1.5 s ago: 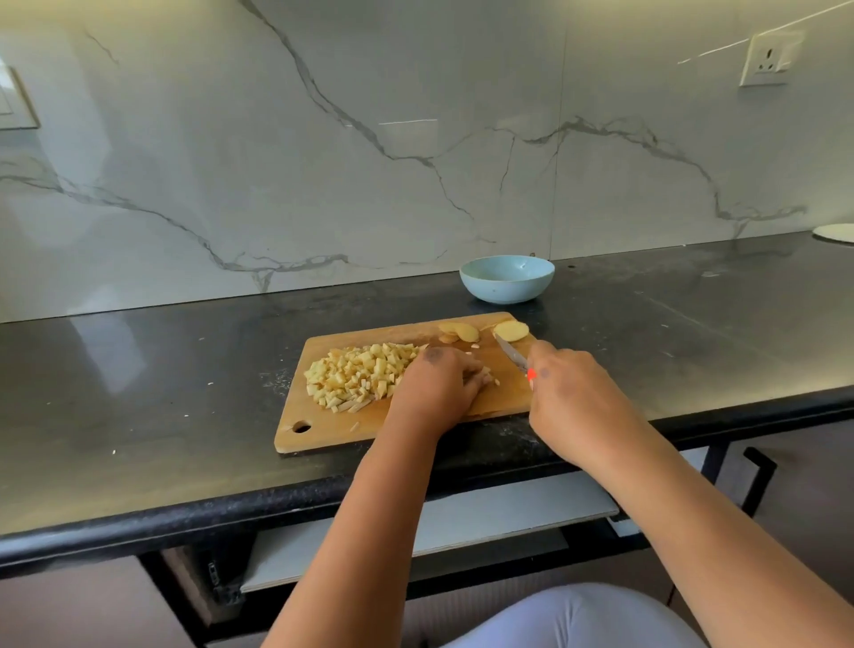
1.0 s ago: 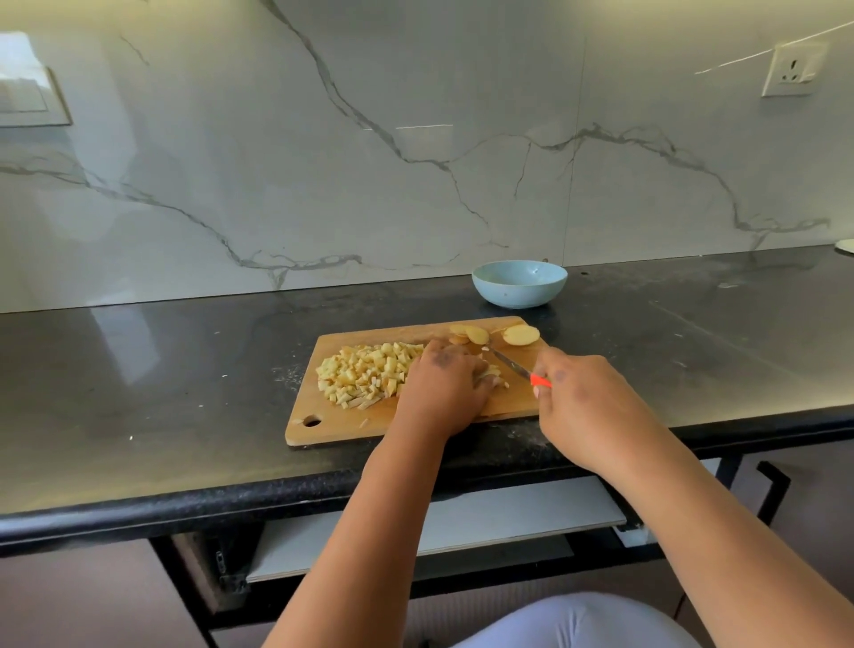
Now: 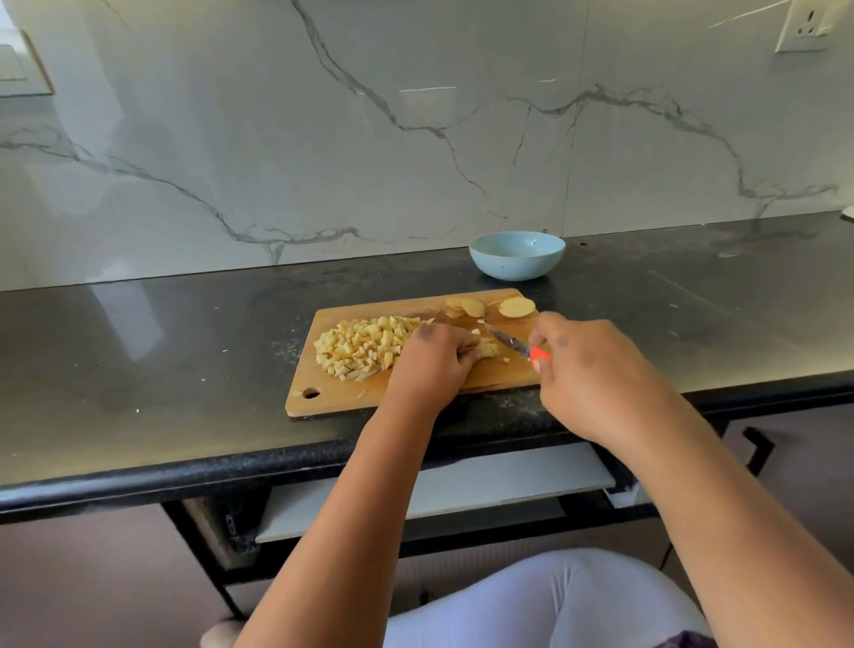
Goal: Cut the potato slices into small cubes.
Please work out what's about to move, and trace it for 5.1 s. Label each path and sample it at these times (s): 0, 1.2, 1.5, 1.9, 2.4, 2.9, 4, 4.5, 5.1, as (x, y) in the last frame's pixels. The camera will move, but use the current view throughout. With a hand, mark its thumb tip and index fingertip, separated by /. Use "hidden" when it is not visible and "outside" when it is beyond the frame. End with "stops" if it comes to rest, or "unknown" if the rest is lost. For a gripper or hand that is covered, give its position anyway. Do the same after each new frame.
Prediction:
small knife with orange handle: (527, 350) (520, 351) (492, 361) (546, 339) (528, 337) (553, 321) (520, 333) (514, 337) (535, 316)
bunch of cut potato pieces: (486, 347) (478, 344) (480, 342) (481, 344) (485, 341) (488, 338) (423, 337) (424, 343) hidden
left hand: (479, 343)/(473, 342) (450, 362)/(462, 359) (449, 365)/(455, 385) (460, 358)/(463, 359) (496, 336)/(497, 298) (500, 318)/(495, 304) (422, 339)/(424, 313) (411, 353)/(407, 347) (450, 310)/(462, 303)
right hand: (540, 358)/(534, 344) (534, 359)/(522, 354) (505, 376)/(491, 366) (551, 341)/(550, 346) (530, 332)/(528, 335) (555, 318)/(552, 322) (527, 333)/(522, 331) (519, 337)/(516, 334) (547, 315)/(542, 310)

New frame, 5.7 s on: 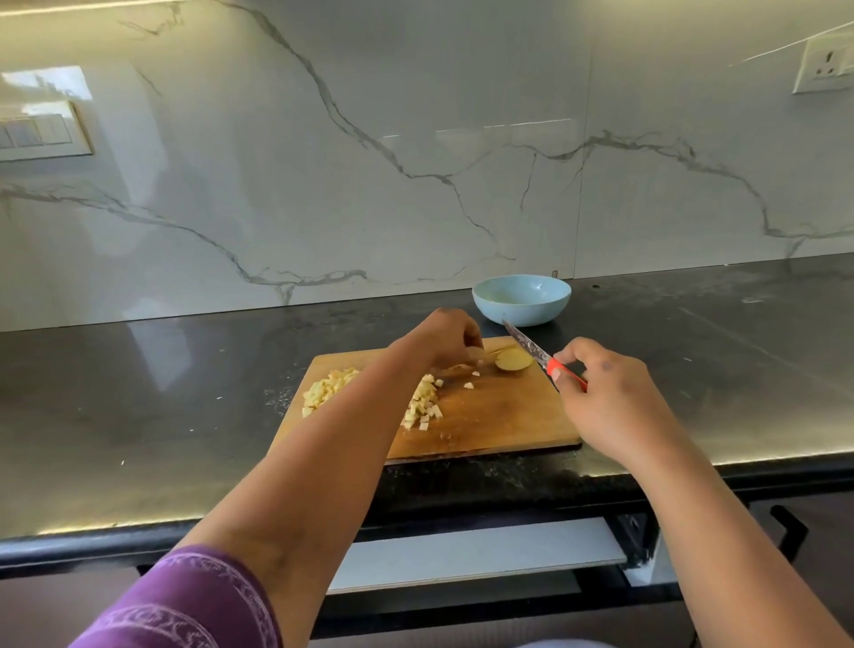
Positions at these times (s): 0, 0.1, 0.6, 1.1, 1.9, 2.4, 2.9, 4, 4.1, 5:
small knife with orange handle: (548, 363) (551, 363) (528, 395) (524, 411) (514, 421) (511, 426) (526, 428) (508, 441) (500, 437) (540, 398)
round potato slice: (472, 353) (472, 352) (482, 404) (486, 404) (487, 404) (486, 405) (489, 405) (482, 402) (481, 401) (484, 408)
left hand: (479, 358)/(478, 350) (477, 346)/(475, 341) (471, 383)/(476, 379) (496, 404)/(478, 418) (463, 404)/(487, 395) (465, 408)/(490, 398) (462, 405)/(487, 395) (452, 407)/(471, 411) (452, 408)/(474, 411) (512, 425)/(483, 377)
right hand: (559, 361)/(554, 363) (562, 362)/(556, 363) (540, 394)/(527, 386) (542, 421)/(525, 405) (529, 435)/(520, 424) (530, 441)/(514, 424) (549, 448)/(530, 437) (530, 446)/(519, 439) (521, 441)/(508, 438) (551, 399)/(550, 401)

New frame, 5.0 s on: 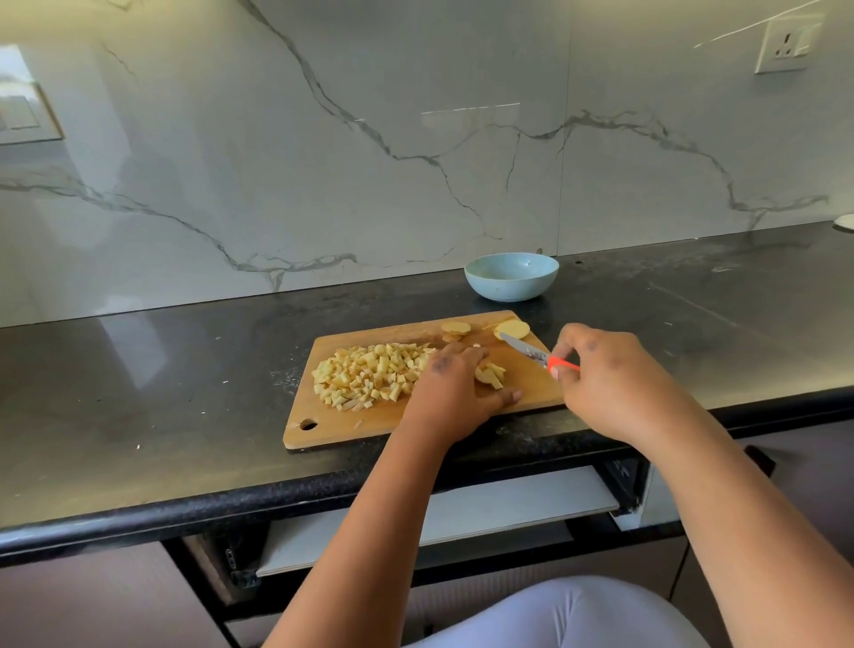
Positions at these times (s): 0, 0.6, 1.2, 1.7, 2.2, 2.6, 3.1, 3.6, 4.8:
small knife with orange handle: (546, 358) (552, 363) (539, 390) (524, 392) (543, 398) (499, 383) (519, 389) (533, 400) (544, 356)
left hand: (518, 387)/(486, 346) (493, 372)/(503, 374) (502, 368)/(493, 366) (491, 369)/(492, 370) (495, 370)/(492, 359) (481, 367)/(484, 373) (466, 373)/(479, 373) (468, 375)/(470, 398) (509, 370)/(507, 369)
right hand: (556, 358)/(555, 360) (561, 361)/(559, 365) (550, 401)/(541, 391) (535, 400)/(534, 391) (562, 407)/(553, 409) (519, 408)/(511, 407) (532, 401)/(526, 398) (548, 412)/(542, 413) (552, 353)/(549, 353)

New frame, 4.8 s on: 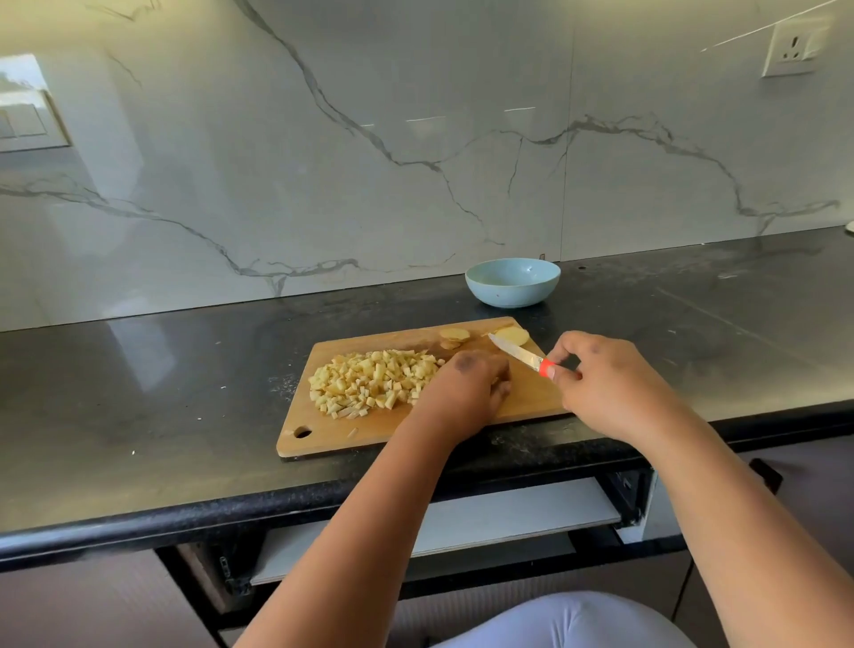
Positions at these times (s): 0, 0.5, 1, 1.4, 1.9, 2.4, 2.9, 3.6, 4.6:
small knife with orange handle: (540, 365) (536, 366) (537, 368) (547, 359) (567, 347) (585, 328) (568, 335) (575, 334) (543, 350)
large round potato slice: (512, 335) (512, 335) (512, 335) (512, 335) (514, 334) (503, 313) (507, 330) (503, 328) (489, 371)
left hand: (507, 379)/(505, 378) (418, 337)/(432, 335) (459, 354)/(465, 357) (447, 344)/(470, 335) (521, 342)/(513, 315) (498, 295)/(490, 302) (501, 316)/(501, 310) (492, 314)/(489, 305) (479, 328)/(475, 350)
right hand: (549, 362)/(546, 362) (547, 361)/(542, 359) (546, 365)/(543, 363) (556, 359)/(554, 361) (574, 345)/(572, 347) (591, 329)/(590, 331) (575, 335)/(572, 336) (582, 333)/(579, 337) (553, 346)/(552, 331)

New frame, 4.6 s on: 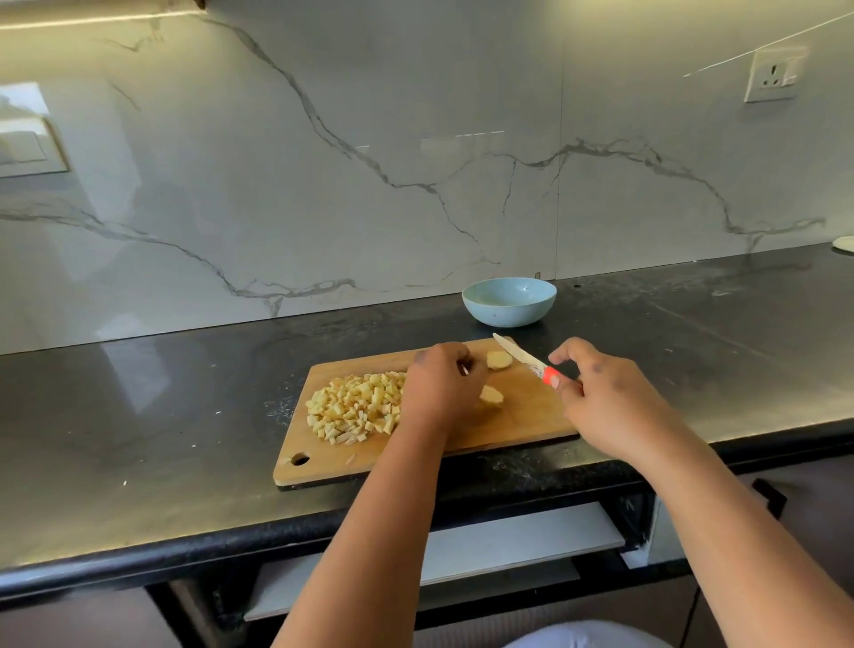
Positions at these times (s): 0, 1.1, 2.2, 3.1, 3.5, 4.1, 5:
small knife with orange handle: (543, 373) (536, 382) (512, 420) (534, 429) (513, 408) (509, 403) (496, 404)
large round potato slice: (490, 394) (476, 396) (468, 392) stops
left hand: (478, 351)/(474, 373) (458, 381)/(472, 371) (459, 412)/(483, 388) (460, 407)/(474, 378) (462, 409)/(476, 383) stops
right hand: (553, 369)/(552, 354) (542, 384)/(550, 416) (522, 427)/(517, 433) (543, 435)/(535, 434) (527, 419)/(519, 404) (520, 418)/(508, 390) (502, 400)/(527, 440)

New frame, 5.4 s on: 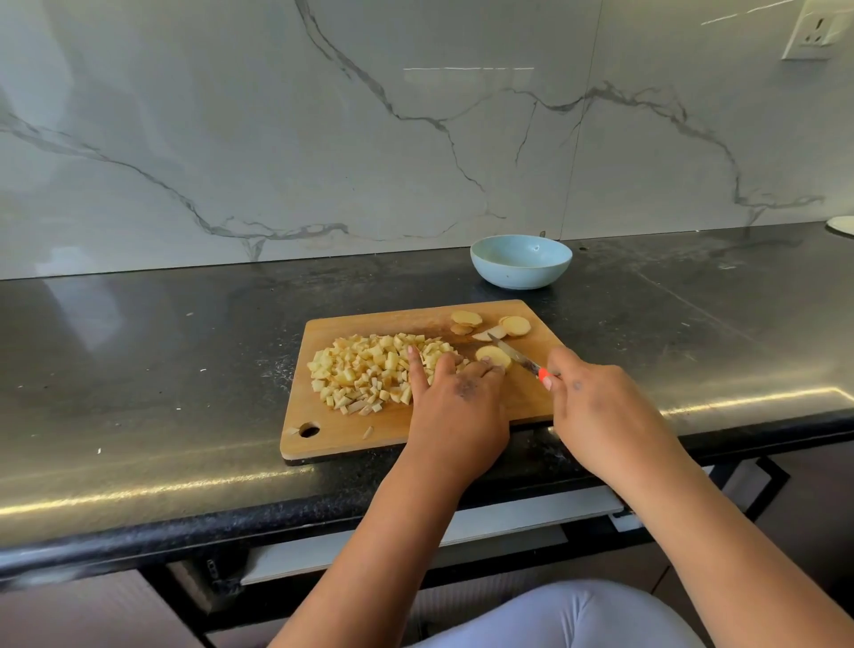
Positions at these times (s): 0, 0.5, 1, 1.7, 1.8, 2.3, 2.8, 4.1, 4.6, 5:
small knife with orange handle: (539, 371) (531, 376) (538, 376) (559, 388) (558, 366) (532, 381) (572, 389) (529, 383) (551, 393) (539, 386)
left hand: (490, 383)/(499, 355) (493, 384)/(502, 356) (493, 385)/(501, 352) (494, 385)/(501, 351) (493, 385)/(501, 355) (498, 379)/(502, 359) (498, 384)/(500, 355) (502, 383)/(496, 360) (499, 383)/(489, 341) (497, 382)/(488, 345)
right hand: (552, 372)/(556, 383) (545, 383)/(543, 396) (561, 386)/(552, 391) (575, 390)/(567, 391) (577, 369)/(570, 372) (553, 388)/(544, 395) (586, 385)/(582, 394) (546, 390)/(540, 397) (569, 399)/(560, 400) (552, 389)/(547, 397)

